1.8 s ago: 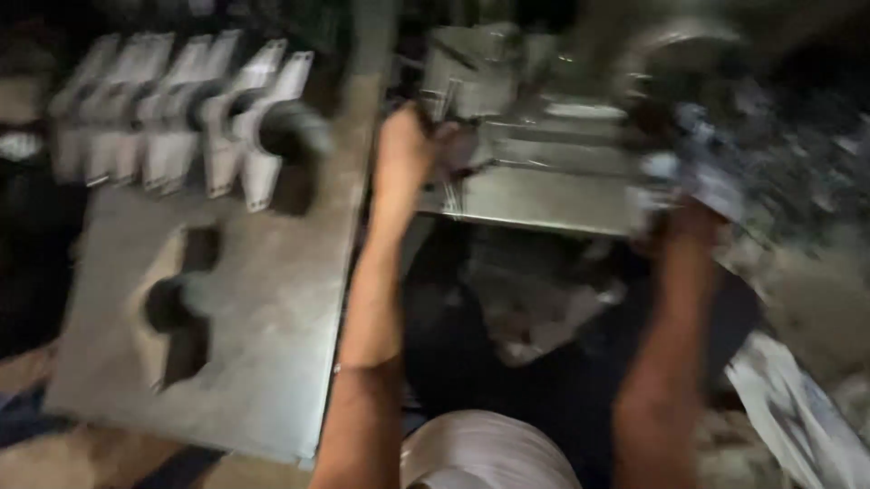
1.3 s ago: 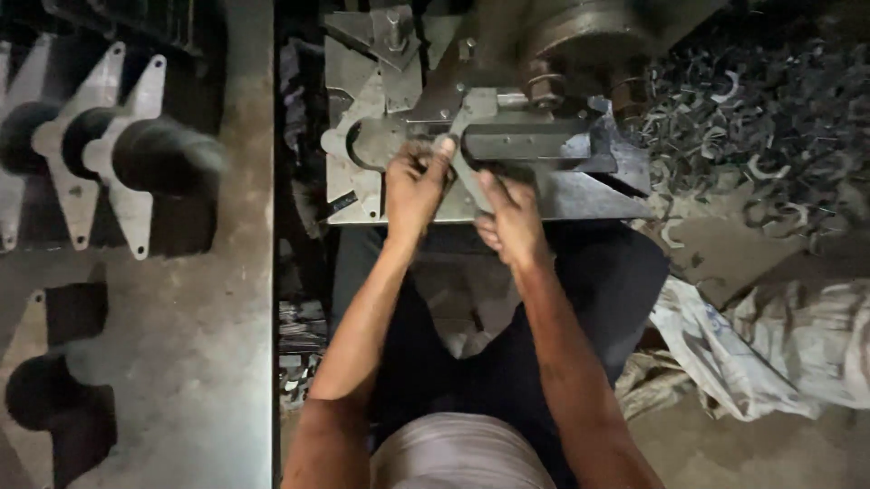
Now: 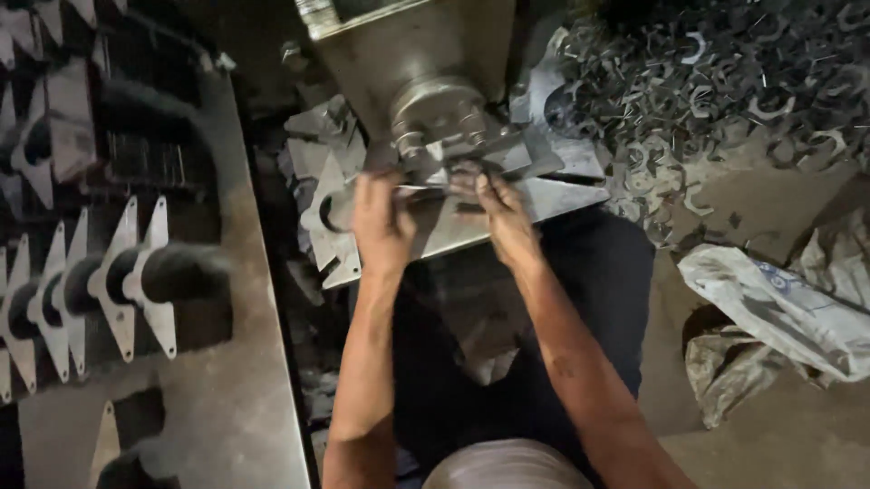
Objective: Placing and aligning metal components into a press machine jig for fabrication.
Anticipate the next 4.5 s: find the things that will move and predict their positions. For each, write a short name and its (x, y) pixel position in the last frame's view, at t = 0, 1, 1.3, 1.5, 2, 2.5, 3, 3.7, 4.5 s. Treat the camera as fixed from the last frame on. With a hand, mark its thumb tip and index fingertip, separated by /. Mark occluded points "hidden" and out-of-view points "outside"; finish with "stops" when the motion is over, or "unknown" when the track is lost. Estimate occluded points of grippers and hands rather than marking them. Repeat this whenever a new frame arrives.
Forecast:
flat metal bracket with semicircular notch: (428, 186) (457, 132) (453, 148) (466, 142) (437, 135) (458, 150) (459, 158) (599, 119) hidden
flat metal bracket with semicircular notch: (314, 217) (314, 217) (314, 217) (314, 217) (314, 217) (314, 217) (314, 217) (316, 188) (395, 180)
left hand: (410, 198)/(411, 177) (429, 203)/(431, 197) (436, 202)/(434, 197) (448, 192)/(451, 171) (425, 178)/(407, 164) (427, 190)/(421, 192) (425, 193)/(420, 194) (302, 195)/(295, 199) (405, 207)/(407, 222)
right hand: (481, 175)/(466, 169) (457, 199)/(440, 190) (456, 181)/(456, 152) (476, 175)/(498, 134) (479, 178)/(489, 151) (495, 171)/(491, 151) (497, 173)/(492, 156) (574, 136)/(567, 138) (444, 200)/(439, 228)

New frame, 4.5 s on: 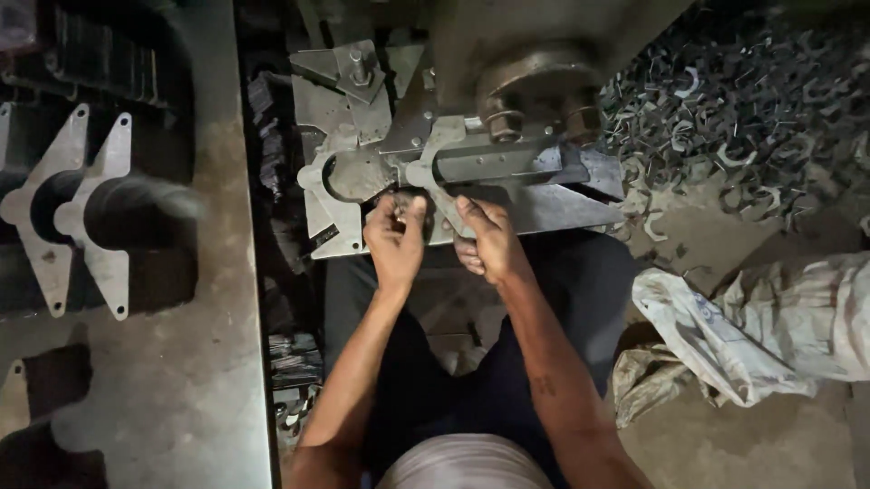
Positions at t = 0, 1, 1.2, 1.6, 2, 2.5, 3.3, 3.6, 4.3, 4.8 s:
flat metal bracket with semicircular notch: (424, 171) (453, 176) (461, 200) (520, 153) (526, 150) (539, 157) (493, 146) (495, 148) (492, 158) hidden
flat metal bracket with semicircular notch: (314, 178) (314, 178) (314, 178) (314, 178) (314, 178) (314, 178) (314, 178) (314, 178) (326, 191) (358, 179)
left hand: (419, 198)/(417, 214) (419, 176)/(423, 163) (414, 179)/(414, 177) (452, 202)/(456, 193) (448, 205)/(450, 196) (483, 204)/(504, 182) (423, 187)/(418, 185) (425, 193)/(422, 193) (324, 174)/(279, 164) (351, 184)/(331, 204)
right hand: (463, 198)/(451, 226) (516, 175)/(493, 167) (496, 223)/(478, 212) (491, 203)/(480, 185) (480, 209)/(474, 194) (511, 182)/(534, 151) (512, 183)/(511, 165) (513, 185)/(513, 164) (498, 185)/(513, 166) (595, 176)/(563, 194)

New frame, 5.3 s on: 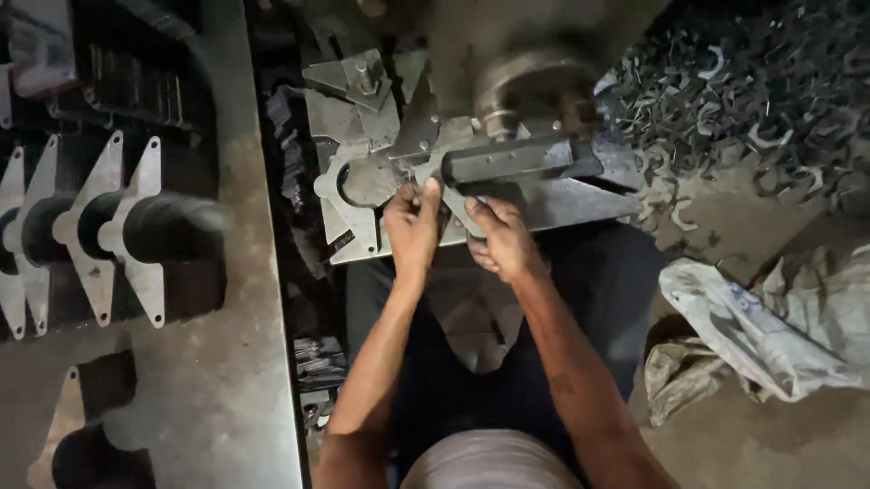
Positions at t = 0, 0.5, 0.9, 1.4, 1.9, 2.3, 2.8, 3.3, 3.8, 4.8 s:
flat metal bracket with semicircular notch: (432, 173) (434, 161) (460, 168) (485, 151) (507, 125) (492, 144) (496, 143) (487, 136) (497, 146) (483, 157)
left hand: (430, 182)/(429, 208) (438, 213)/(433, 214) (439, 187)/(435, 154) (444, 183)/(448, 166) (457, 197)/(459, 184) (457, 204)/(451, 190) (478, 181)/(494, 153) (434, 188)/(419, 175) (453, 196)/(445, 187) (444, 191)/(442, 185)
right hand: (470, 201)/(465, 218) (481, 179)/(471, 200) (503, 168)/(484, 167) (492, 200)/(477, 201) (490, 198)/(478, 175) (496, 175)/(494, 144) (511, 185)/(527, 155) (522, 179)/(521, 159) (527, 179)/(525, 159) (524, 180)/(523, 172)

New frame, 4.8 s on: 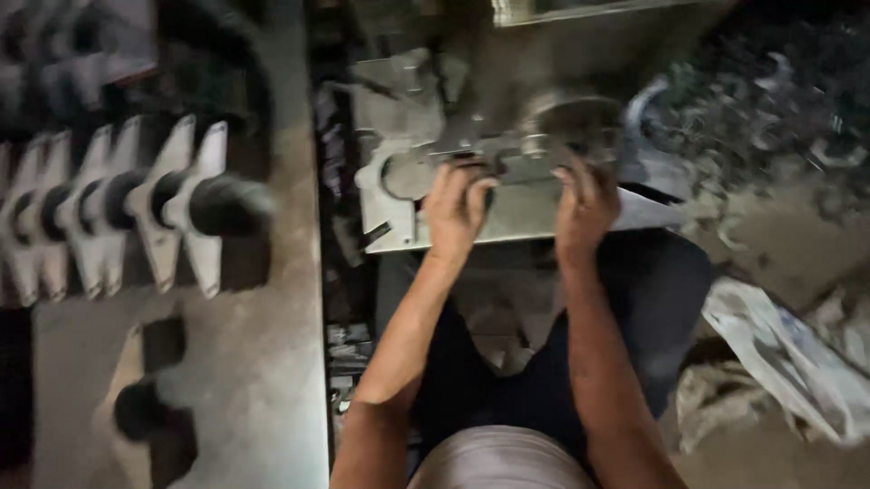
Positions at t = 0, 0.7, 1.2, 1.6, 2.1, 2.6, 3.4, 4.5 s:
flat metal bracket with semicircular notch: (371, 178) (427, 133) (461, 194) (470, 159) (469, 160) (499, 161) (546, 137) hidden
left hand: (480, 180)/(480, 173) (402, 149)/(404, 151) (468, 178)/(467, 191) (470, 186)/(471, 195) (474, 201)/(467, 193) (473, 175)/(479, 157) (485, 197)/(482, 196) (574, 156)/(573, 138)
right hand: (564, 175)/(564, 167) (545, 206)/(549, 190) (503, 212)/(493, 227) (512, 188)/(501, 212) (518, 178)/(507, 201) (561, 169)/(548, 159) (530, 198)/(517, 179) (597, 207)/(606, 192)

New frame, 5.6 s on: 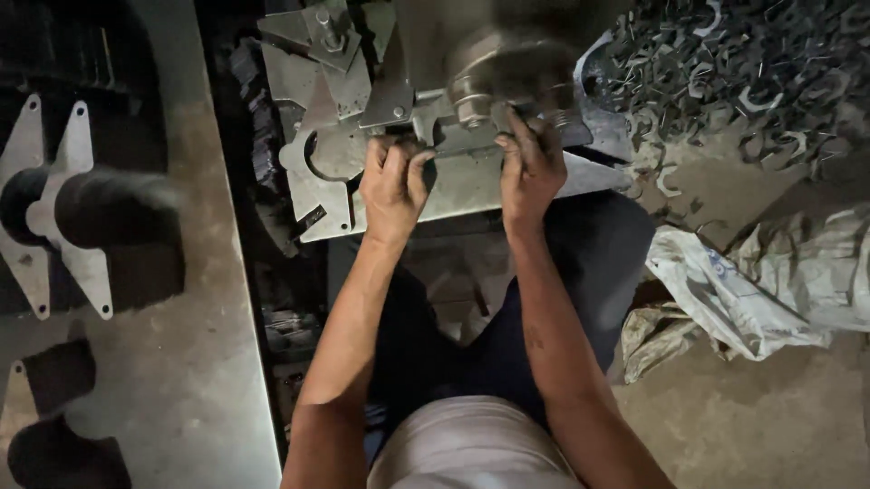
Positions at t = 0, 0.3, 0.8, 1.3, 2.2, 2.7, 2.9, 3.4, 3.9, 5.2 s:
flat metal bracket with semicircular notch: (462, 106) (462, 138) hidden hidden hidden hidden hidden hidden hidden hidden
flat metal bracket with semicircular notch: (295, 156) (295, 156) (295, 134) (397, 174) (385, 135) (444, 139) (448, 133) (436, 172) (473, 132) (445, 107)
left hand: (424, 149)/(417, 148) (395, 161)/(377, 141) (292, 144)/(269, 160) (393, 165)/(382, 186) (386, 181)/(382, 180) (408, 155)/(407, 124) (404, 146)/(407, 133) (388, 179)/(394, 166) (426, 185)/(436, 172) (412, 161)/(400, 132)
right hand: (512, 134)/(509, 113) (498, 141)/(517, 119) (646, 127)/(621, 115) (426, 208)/(415, 238) (427, 157)/(421, 183) (484, 153)/(466, 147) (474, 147)/(457, 129) (495, 163)/(486, 140) (472, 181)/(459, 167) (492, 164)/(499, 137)

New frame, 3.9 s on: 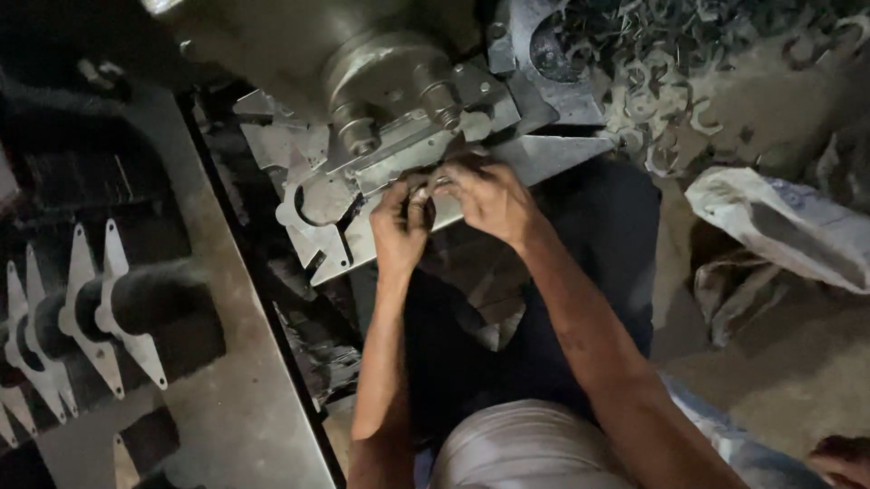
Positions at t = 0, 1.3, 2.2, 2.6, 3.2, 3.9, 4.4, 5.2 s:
flat metal bracket with semicircular notch: (446, 133) (412, 118) (433, 121) (437, 124) hidden hidden hidden hidden
flat metal bracket with semicircular notch: (290, 213) (290, 213) (290, 213) (310, 192) (387, 212) (372, 183) (393, 181) (437, 137)
left hand: (417, 194)/(423, 179) (399, 175)/(381, 151) (397, 175)/(389, 178) (281, 179)/(264, 173) (386, 202)/(378, 219) (395, 210)/(395, 220) (408, 209)/(374, 186) (420, 196)/(427, 183)
right hand: (457, 180)/(439, 170) (470, 159)/(466, 133) (473, 140)/(470, 120) (473, 147)/(484, 124) (505, 192)/(495, 195) (426, 197)/(425, 218) (457, 209)/(437, 232) (439, 203)/(428, 194)

